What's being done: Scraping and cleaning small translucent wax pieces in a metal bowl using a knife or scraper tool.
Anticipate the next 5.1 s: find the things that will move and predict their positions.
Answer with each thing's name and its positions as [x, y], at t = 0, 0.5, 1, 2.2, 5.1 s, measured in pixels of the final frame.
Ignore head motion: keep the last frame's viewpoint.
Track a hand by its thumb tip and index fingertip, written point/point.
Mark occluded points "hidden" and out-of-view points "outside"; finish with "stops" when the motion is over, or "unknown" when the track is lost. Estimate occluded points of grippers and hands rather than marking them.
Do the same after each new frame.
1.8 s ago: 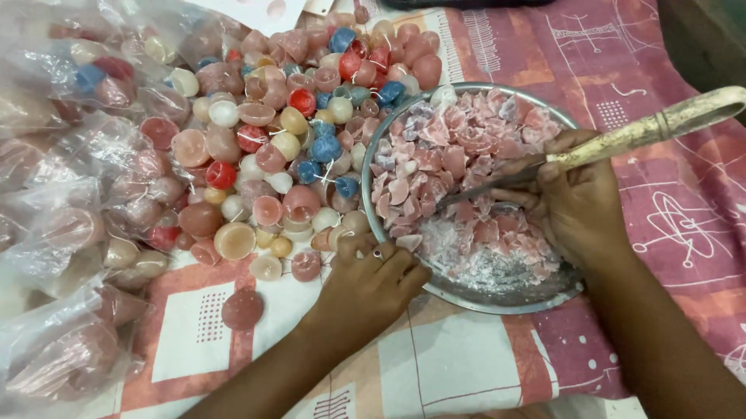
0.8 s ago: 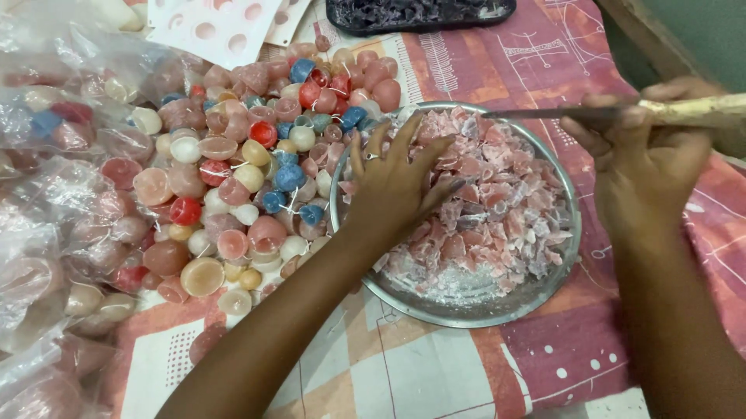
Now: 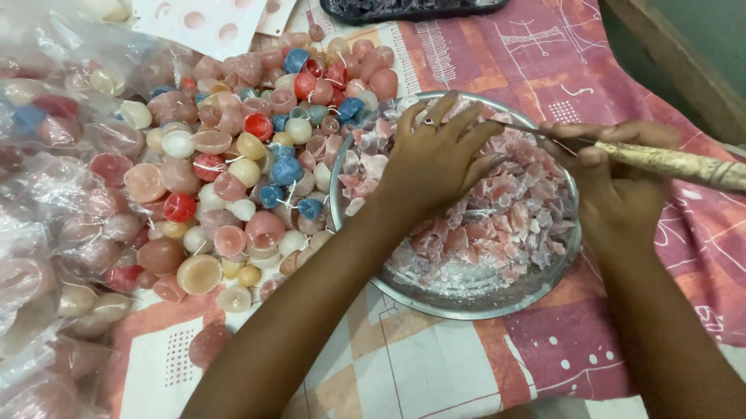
long knife with pale handle: [604, 150] [696, 182] [615, 257] [590, 178] hidden
left hand: [499, 160]/[496, 125] [503, 157]/[508, 128] [484, 154]/[487, 142] [392, 118]/[373, 66] [213, 313]/[192, 277]
right hand: [585, 147]/[610, 134] [697, 185]/[705, 172] [617, 242]/[621, 238] [576, 167]/[577, 163] unknown

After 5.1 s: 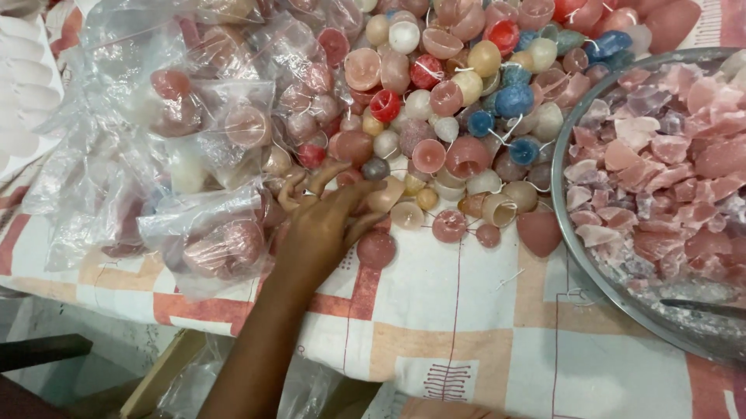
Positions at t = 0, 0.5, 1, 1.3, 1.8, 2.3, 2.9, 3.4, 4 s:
beige oval wax cup: [385, 193] [451, 227] [687, 306] [701, 309] [680, 289] [667, 292] [668, 296] [673, 297] hidden
left hand: [385, 222]/[378, 182] [426, 255]/[448, 235] [650, 314]/[683, 296] [668, 324]/[683, 295] [661, 310]/[714, 267] [640, 309]/[690, 273] [647, 316]/[672, 273] [650, 321]/[684, 273] [707, 294]/[684, 275]

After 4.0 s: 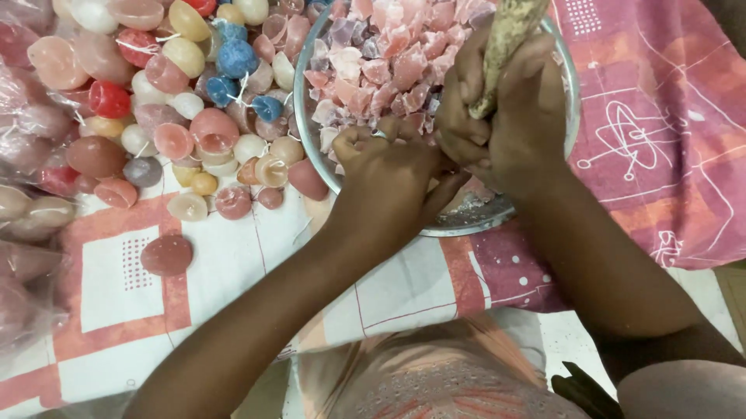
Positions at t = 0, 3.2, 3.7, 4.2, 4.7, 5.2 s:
long knife with pale handle: [481, 105] hidden hidden [543, 113] [643, 76] [549, 112]
small pink wax cup: [173, 141] [173, 141] [158, 146] [350, 186] [434, 179] [431, 184]
left hand: [463, 181]/[445, 171] [178, 169]/[129, 114] [174, 170]/[116, 132] [362, 218]/[350, 162] [430, 194]/[435, 168] [428, 200]/[432, 169]

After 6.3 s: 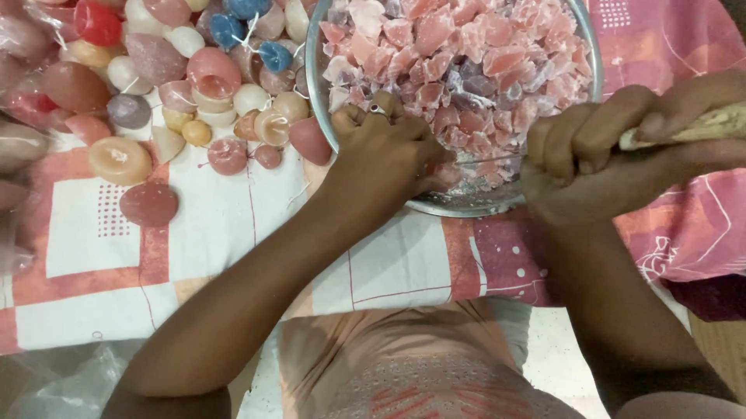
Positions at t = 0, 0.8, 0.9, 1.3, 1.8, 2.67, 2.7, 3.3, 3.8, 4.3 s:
long knife with pale handle: [635, 139] [553, 79] [548, 67] [532, 83] [539, 95] [719, 147] [716, 150] [723, 152] [714, 150] [712, 137]
small pink wax cup: [444, 175] [441, 176] [446, 177] [443, 176] [447, 176] [456, 175] [456, 178] [460, 173] [450, 169] [453, 174]
left hand: [434, 182]/[446, 155] [440, 187]/[445, 156] [438, 185]/[444, 160] [437, 190]/[443, 167] [439, 191]/[435, 163] [456, 195]/[459, 165] [464, 205]/[459, 171] [413, 31]/outside [441, 190]/[463, 162] [457, 185]/[461, 131]
right hand: [738, 175]/[638, 130] [649, 65]/[556, 98] [636, 45]/[548, 84] [617, 62]/[517, 97] [627, 84]/[522, 118] outside/[705, 148] outside/[696, 153] outside/[706, 170] outside/[714, 149] outside/[707, 132]

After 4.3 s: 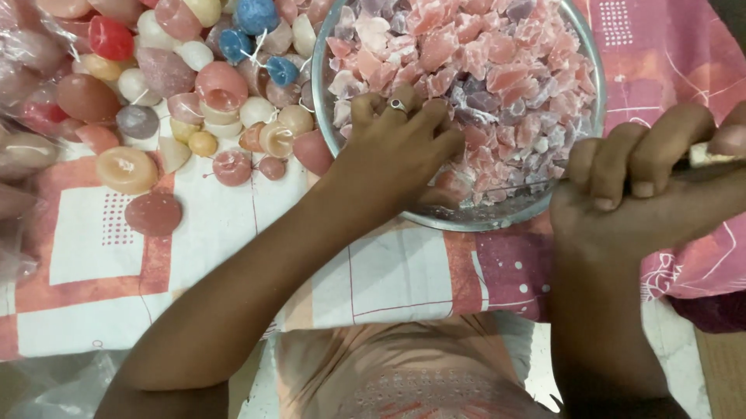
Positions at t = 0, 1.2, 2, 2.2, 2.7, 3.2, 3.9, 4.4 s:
long knife with pale handle: [699, 155] [561, 155] [550, 170] [534, 144] [559, 153] [675, 153] [689, 159] [639, 165]
left hand: [452, 197]/[455, 144] [429, 191]/[440, 174] [443, 205]/[456, 172] [456, 187]/[455, 166] [448, 181]/[464, 155] [433, 175]/[444, 158] [386, 29]/[387, 1] [449, 201]/[453, 173]
right hand: outside/[694, 149] [670, 192]/[557, 150] [635, 203]/[546, 160] [602, 169]/[526, 135] [638, 171]/[539, 156] outside/[678, 134] outside/[671, 160] outside/[695, 183]

